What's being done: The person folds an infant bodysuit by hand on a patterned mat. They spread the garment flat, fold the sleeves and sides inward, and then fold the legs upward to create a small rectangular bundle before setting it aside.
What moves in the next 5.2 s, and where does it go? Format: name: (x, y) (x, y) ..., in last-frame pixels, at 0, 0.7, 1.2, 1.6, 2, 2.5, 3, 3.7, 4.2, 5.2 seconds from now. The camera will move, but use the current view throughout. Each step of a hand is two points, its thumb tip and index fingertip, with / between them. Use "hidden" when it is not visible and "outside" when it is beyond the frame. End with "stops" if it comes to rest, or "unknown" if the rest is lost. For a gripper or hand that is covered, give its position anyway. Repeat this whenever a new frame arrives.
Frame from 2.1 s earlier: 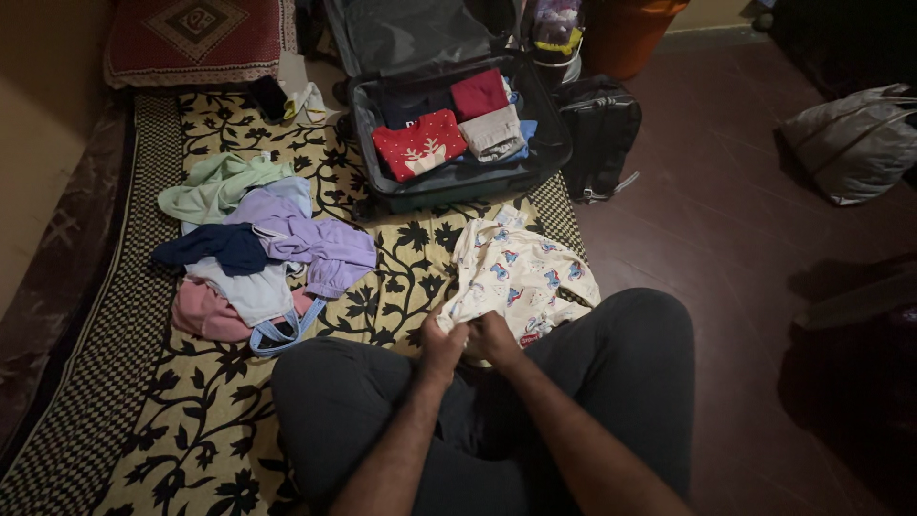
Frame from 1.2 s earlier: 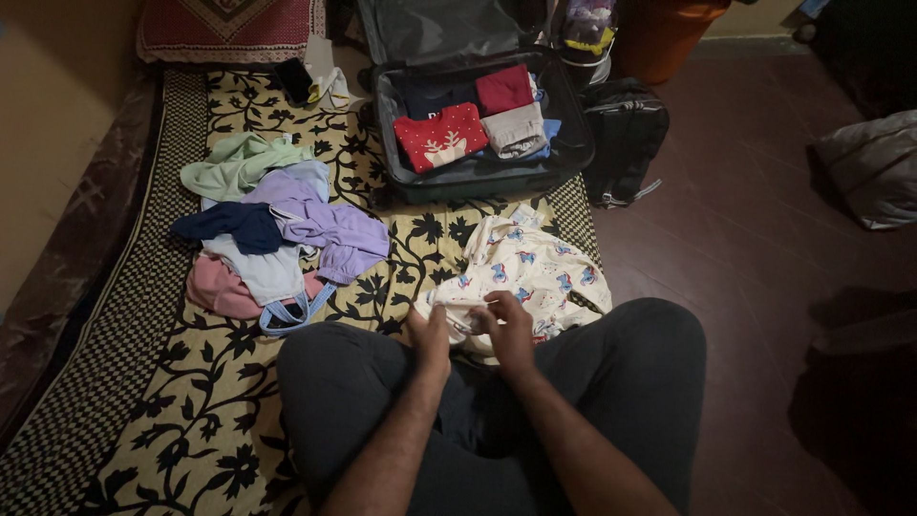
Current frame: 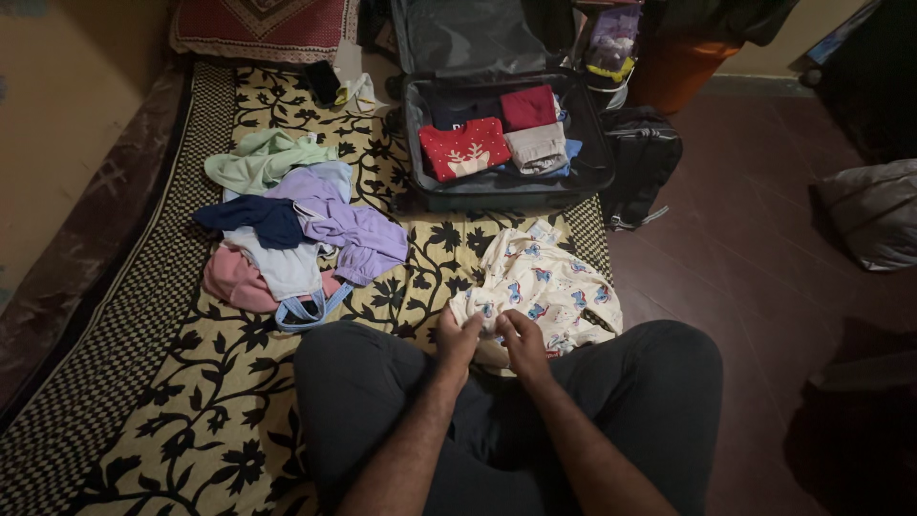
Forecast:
cream printed infant bodysuit: (542, 292) (543, 294) (540, 294) (538, 294) (533, 297) (537, 295) (544, 300) (547, 293) (493, 288) (521, 296)
left hand: (479, 315)/(469, 302) (478, 310)/(469, 298) (468, 310)/(459, 302) (485, 313)/(453, 287) (442, 302)/(447, 293) (492, 313)/(493, 298) (483, 322)/(493, 302) (456, 290)/(454, 304) (435, 295)/(439, 292) (496, 313)/(501, 295)
right hand: (500, 317)/(494, 329) (514, 312)/(510, 323) (521, 314)/(517, 321) (511, 326)/(515, 304) (578, 300)/(562, 301) (596, 276)/(598, 283) (516, 353)/(506, 343) (650, 203)/(637, 208) (561, 186)/(566, 154) (531, 311)/(527, 316)

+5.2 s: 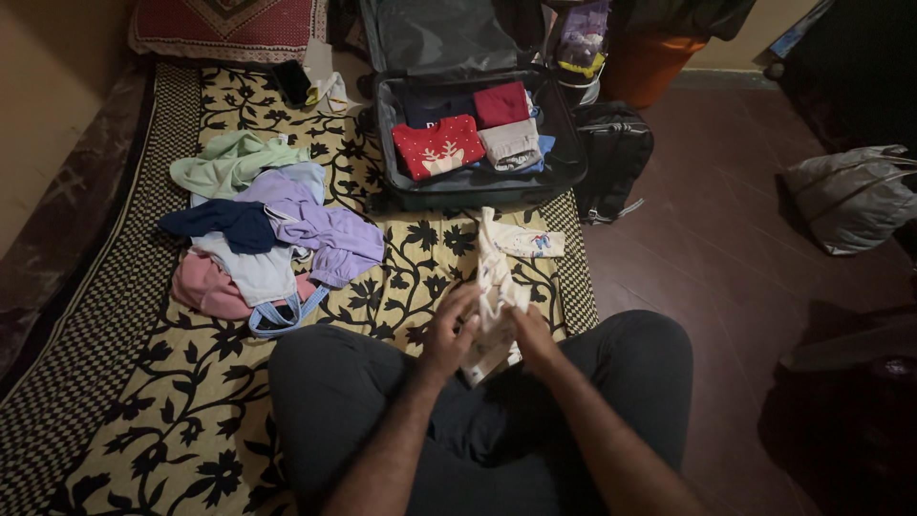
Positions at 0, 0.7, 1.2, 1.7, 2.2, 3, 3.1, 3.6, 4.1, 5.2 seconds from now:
cream printed infant bodysuit: (497, 294) (494, 299) (438, 300) (418, 300) (456, 270) (471, 301) (475, 302) (480, 297) stops
left hand: (473, 312)/(477, 294) (487, 328)/(490, 325) (392, 296)/(396, 283) (357, 288)/(352, 280) (352, 287)/(362, 267) (443, 301)/(438, 291) (457, 312)/(457, 299) (481, 331)/(465, 314) (470, 324)/(465, 311) (474, 326)/(466, 302)
right hand: (509, 308)/(505, 313) (461, 351)/(453, 347) (466, 349)/(459, 327) (514, 312)/(522, 298) (546, 251)/(547, 246) (509, 315)/(503, 307) (493, 327)/(490, 314) (488, 345)/(473, 312) (495, 329)/(483, 307) (482, 344)/(487, 313)

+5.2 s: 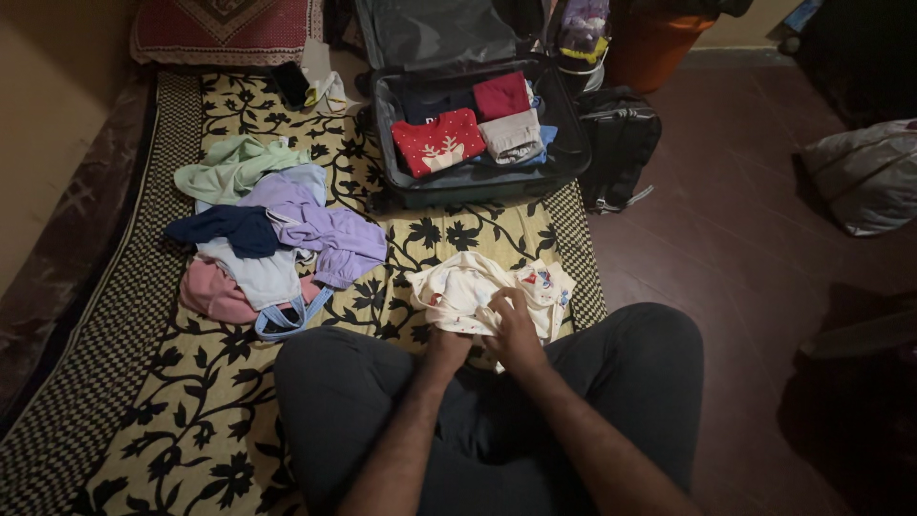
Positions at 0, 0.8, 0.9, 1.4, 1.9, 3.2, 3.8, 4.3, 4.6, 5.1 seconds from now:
cream printed infant bodysuit: (484, 292) (484, 291) (485, 291) (483, 290) (483, 290) (512, 291) (491, 305) (475, 308) (475, 312) (462, 315)
left hand: (477, 320)/(468, 297) (474, 319)/(468, 297) (474, 319)/(468, 299) (474, 314)/(467, 294) (474, 324)/(469, 301) (397, 287)/(386, 277) (465, 320)/(452, 295) (424, 289)/(419, 275) (403, 293)/(406, 267) (363, 277)/(380, 267)
right hand: (485, 339)/(489, 307) (491, 346)/(472, 294) (489, 346)/(470, 297) (487, 331)/(481, 292) (491, 341)/(475, 292) (581, 289)/(589, 262) (477, 338)/(466, 355) (509, 296)/(509, 285) (541, 293)/(532, 254) (547, 269)/(542, 259)

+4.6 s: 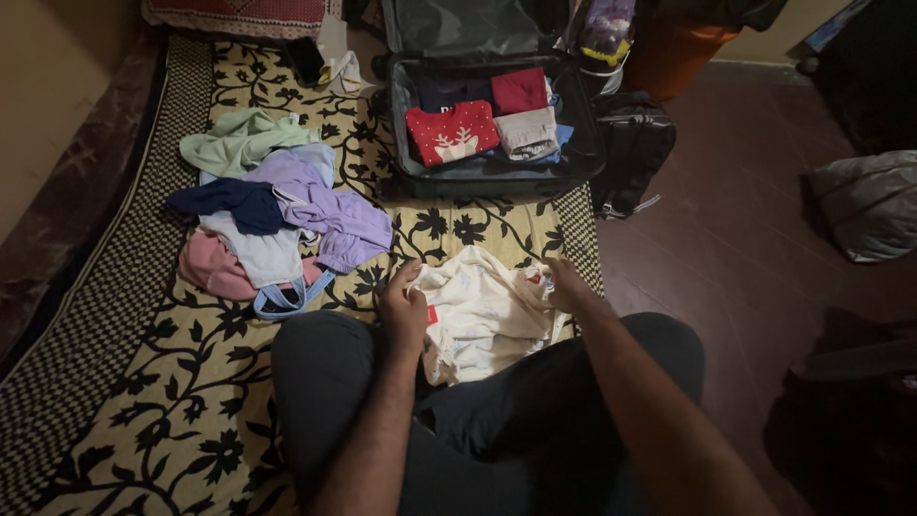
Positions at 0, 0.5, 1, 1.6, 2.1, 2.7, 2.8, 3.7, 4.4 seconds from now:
cream printed infant bodysuit: (483, 314) (469, 316) (463, 257) (451, 260) (468, 262) (506, 311) (498, 322) (460, 331) (465, 328)
left hand: (412, 292)/(417, 266) (372, 273)/(389, 264) (432, 295)/(430, 280) (446, 314)/(423, 273) (434, 273)/(418, 245) (443, 280)/(441, 285) (470, 301)/(464, 309) (429, 302)/(427, 291) (456, 299)/(438, 266)
right hand: (550, 297)/(543, 258) (558, 274)/(554, 264) (577, 259)/(577, 253) (494, 325)/(485, 318) (551, 294)/(554, 289) (604, 265)/(608, 265) (580, 278)/(581, 274) (513, 383)/(510, 366) (523, 354)/(522, 354)

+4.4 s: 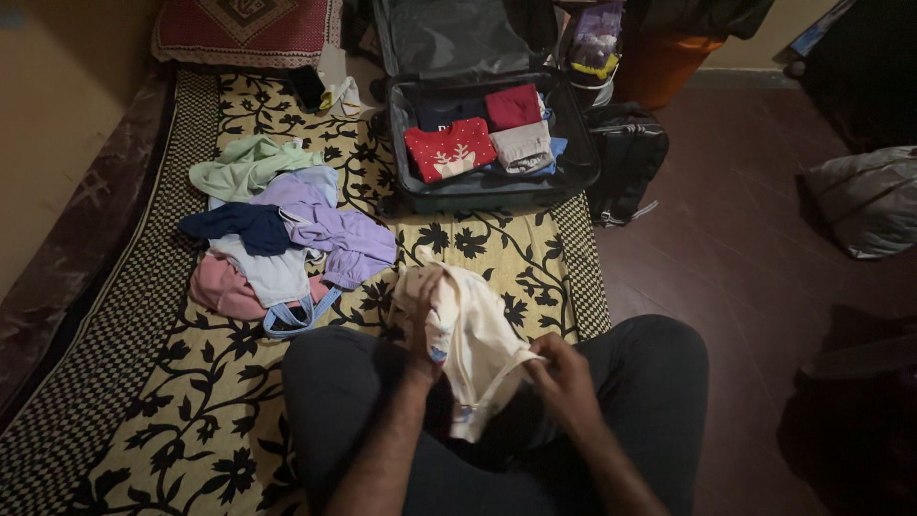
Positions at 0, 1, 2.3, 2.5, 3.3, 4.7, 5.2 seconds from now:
cream printed infant bodysuit: (470, 337) (508, 307) (503, 247) (489, 272) (482, 277) (485, 294) (483, 294)
left hand: (461, 308)/(443, 276) (460, 286)/(482, 282) (443, 261)/(449, 248) (436, 321)/(451, 312) (470, 342)/(461, 315) (457, 330)/(459, 323) (455, 322)/(456, 312)
right hand: (526, 361)/(526, 361) (524, 323)/(526, 304) (546, 304)/(554, 275) (509, 366)/(511, 335) (491, 389)/(484, 360) (515, 340)/(514, 325) (499, 350)/(500, 338)

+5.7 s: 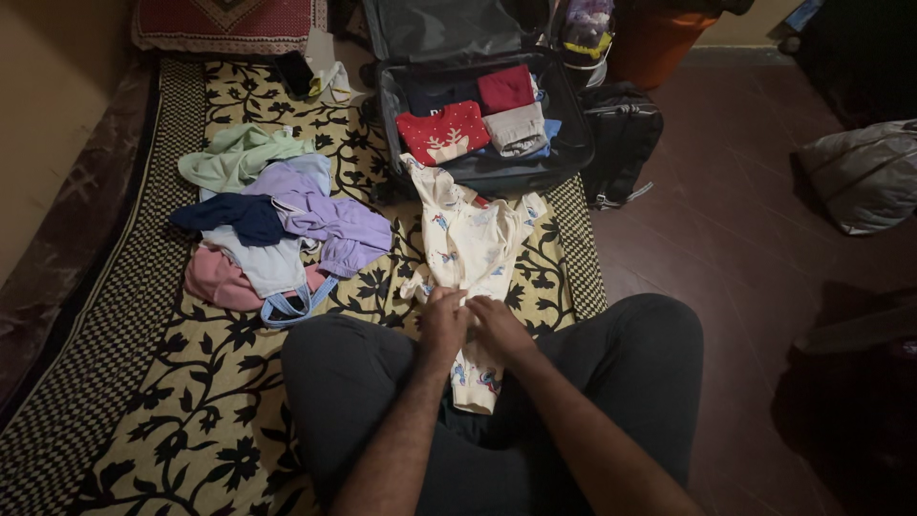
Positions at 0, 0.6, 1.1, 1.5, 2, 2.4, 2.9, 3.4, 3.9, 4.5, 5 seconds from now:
cream printed infant bodysuit: (471, 272) (472, 275) (469, 269) (473, 261) (475, 268) (476, 263) (480, 266) (481, 270) (478, 271) (489, 283) (483, 277)
left hand: (464, 307)/(463, 290) (430, 289)/(424, 281) (463, 322)/(459, 307) (474, 351)/(475, 325) (475, 341)/(468, 312) (485, 341)/(475, 311) (488, 361)/(470, 316) (491, 372)/(467, 315) (488, 336)/(481, 334) (498, 360)/(491, 363) (486, 325)/(474, 315)
right hand: (471, 318)/(466, 295) (518, 284)/(534, 284) (471, 348)/(467, 328) (487, 336)/(482, 330) (473, 358)/(477, 337) (482, 336)/(488, 334) (496, 320)/(499, 317) (505, 301)/(506, 302) (487, 316)/(489, 319) (513, 295)/(513, 297) (491, 314)/(492, 314)

